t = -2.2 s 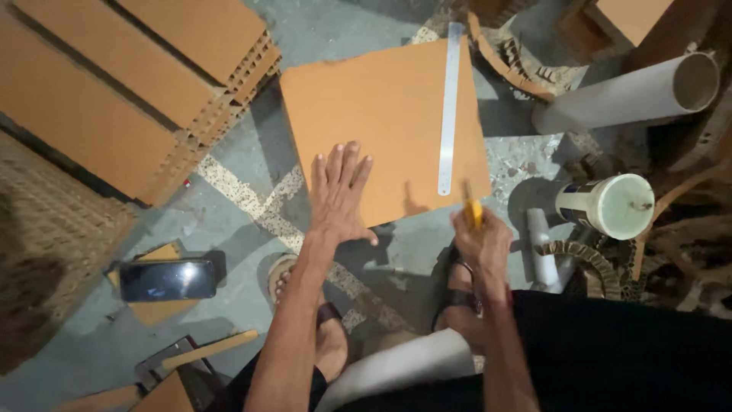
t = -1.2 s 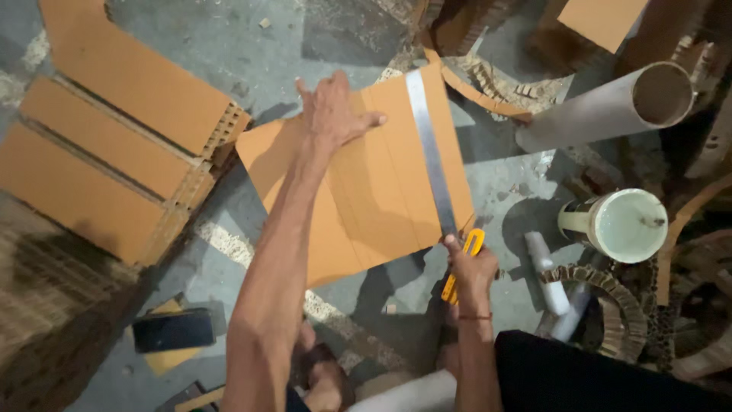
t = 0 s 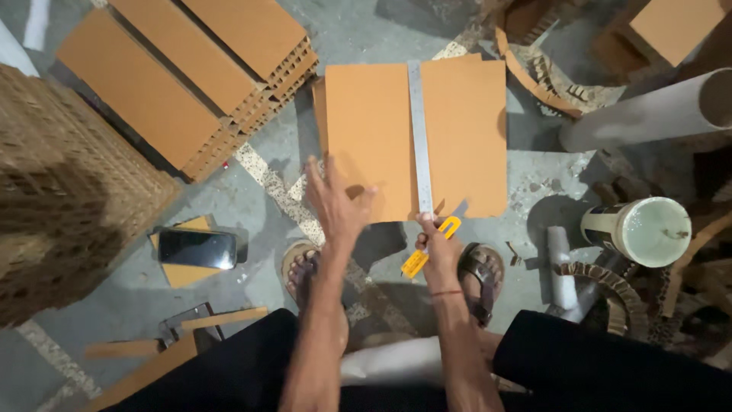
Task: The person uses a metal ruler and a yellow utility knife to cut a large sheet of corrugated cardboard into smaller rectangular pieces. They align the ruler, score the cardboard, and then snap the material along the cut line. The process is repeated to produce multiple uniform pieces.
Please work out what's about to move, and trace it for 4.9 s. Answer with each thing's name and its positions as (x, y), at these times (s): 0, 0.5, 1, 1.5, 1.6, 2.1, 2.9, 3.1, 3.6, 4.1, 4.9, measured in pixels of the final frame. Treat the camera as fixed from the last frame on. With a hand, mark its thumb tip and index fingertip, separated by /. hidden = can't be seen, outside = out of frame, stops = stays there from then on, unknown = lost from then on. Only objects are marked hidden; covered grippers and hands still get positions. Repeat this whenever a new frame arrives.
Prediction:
metal ruler: (420, 140) (436, 129) (440, 128) (440, 128) (440, 128) (440, 128) (440, 128) (440, 128) (433, 135) (426, 145) (409, 156)
yellow utility knife: (431, 246) (462, 222) (409, 106) (412, 100) (413, 103) (420, 198) (428, 267) (478, 231) (441, 201) (445, 195) (449, 213)
left hand: (372, 189)/(331, 156) (410, 230)/(379, 156) (403, 242)/(391, 157) (398, 242)/(390, 157) (394, 247)/(392, 160) (395, 241)/(395, 164) (408, 244)/(395, 161) (415, 208)/(397, 157) (416, 191)/(410, 142) (415, 193)/(418, 148) (418, 197)/(410, 137)
right hand: (427, 217)/(431, 221) (458, 199)/(466, 197) (403, 94)/(409, 80) (406, 91)/(411, 87) (406, 86)/(410, 84) (415, 186)/(416, 172) (424, 266)/(424, 252) (464, 233)/(473, 230) (425, 195)/(432, 191) (430, 190)/(435, 192) (428, 194)/(429, 191)

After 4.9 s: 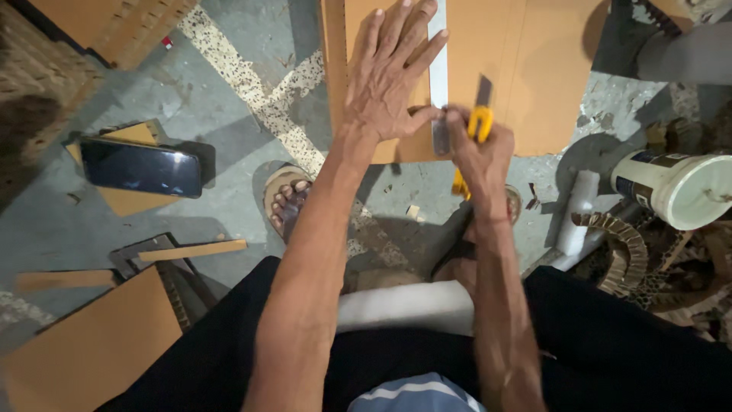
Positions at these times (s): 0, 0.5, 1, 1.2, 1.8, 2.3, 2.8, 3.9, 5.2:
metal ruler: (438, 57) (444, 71) (444, 77) (443, 77) (444, 42) (447, 39) (445, 43) (441, 44) (453, 32)
yellow utility knife: (474, 143) (456, 194) (451, 194) (453, 192) (452, 189) (454, 187) (453, 185) (449, 169) (449, 171)
left hand: (437, 117)/(444, 28) (439, 118)/(445, 33) (436, 116)/(445, 33) (436, 116)/(443, 33) (436, 115)/(440, 32) (436, 115)/(442, 32) (435, 114)/(441, 32) (437, 104)/(437, 23) (443, 100)/(446, 15)
right hand: (452, 115)/(453, 110) (439, 160)/(441, 163) (435, 166)/(438, 164) (435, 165)/(439, 164) (435, 163)/(436, 160) (436, 161)/(437, 157) (438, 161)/(440, 160) (435, 147)/(437, 153) (441, 142)/(441, 146)

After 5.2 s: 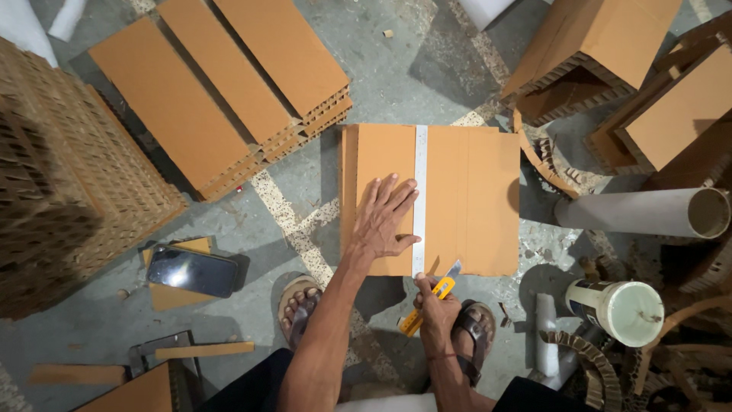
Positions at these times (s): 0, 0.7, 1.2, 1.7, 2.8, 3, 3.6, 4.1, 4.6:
left hand: (418, 243)/(414, 190) (419, 243)/(414, 191) (418, 244)/(414, 192) (420, 245)/(413, 191) (414, 233)/(412, 196) (418, 221)/(410, 192) (410, 225)/(412, 149) (409, 228)/(410, 149) (405, 229)/(409, 151)

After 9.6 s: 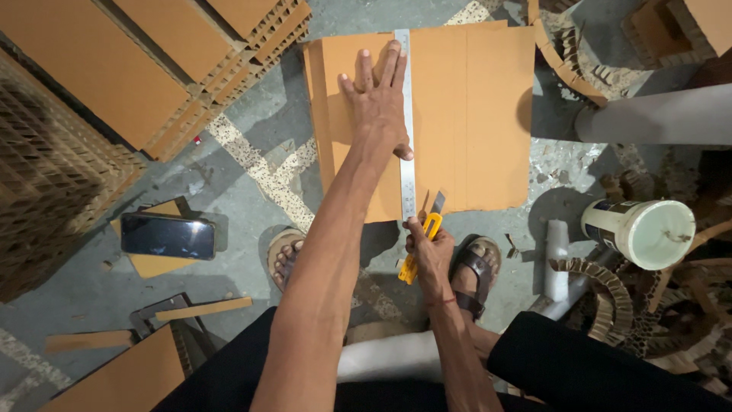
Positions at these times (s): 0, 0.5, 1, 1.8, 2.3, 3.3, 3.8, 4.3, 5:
yellow utility knife: (423, 241) (424, 241) (424, 241) (425, 241) (424, 241) (418, 85) (422, 71) (420, 79) (425, 147)
right hand: (413, 219)/(410, 225) (414, 219)/(412, 224) (414, 219)/(411, 225) (414, 219)/(412, 223) (413, 221)/(412, 224) (414, 76)/(421, 54) (415, 60)/(416, 41) (415, 70)/(416, 48) (422, 147)/(422, 126)

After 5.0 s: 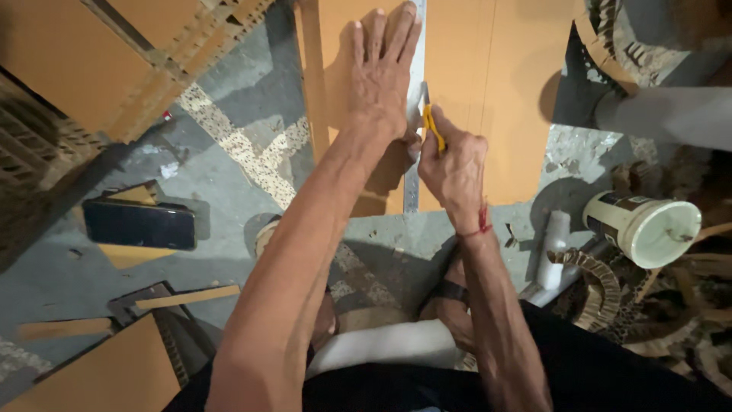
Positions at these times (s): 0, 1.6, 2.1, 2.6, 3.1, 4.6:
metal ruler: (415, 101) (412, 107) (419, 99) (487, 54) (528, 52) (528, 52)
yellow utility knife: (435, 132) (428, 245) (445, 213) (500, 169) (491, 127) (440, 25)
left hand: (399, 129)/(411, 20) (413, 137)/(409, 32) (413, 143)/(414, 14) (398, 139)/(394, 61) (396, 224)/(399, 122) (392, 214)/(399, 128)
right hand: (432, 131)/(434, 106) (427, 254)/(426, 228) (419, 208)/(439, 196) (478, 157)/(489, 155) (480, 119)/(497, 99) (436, 15)/(441, 4)

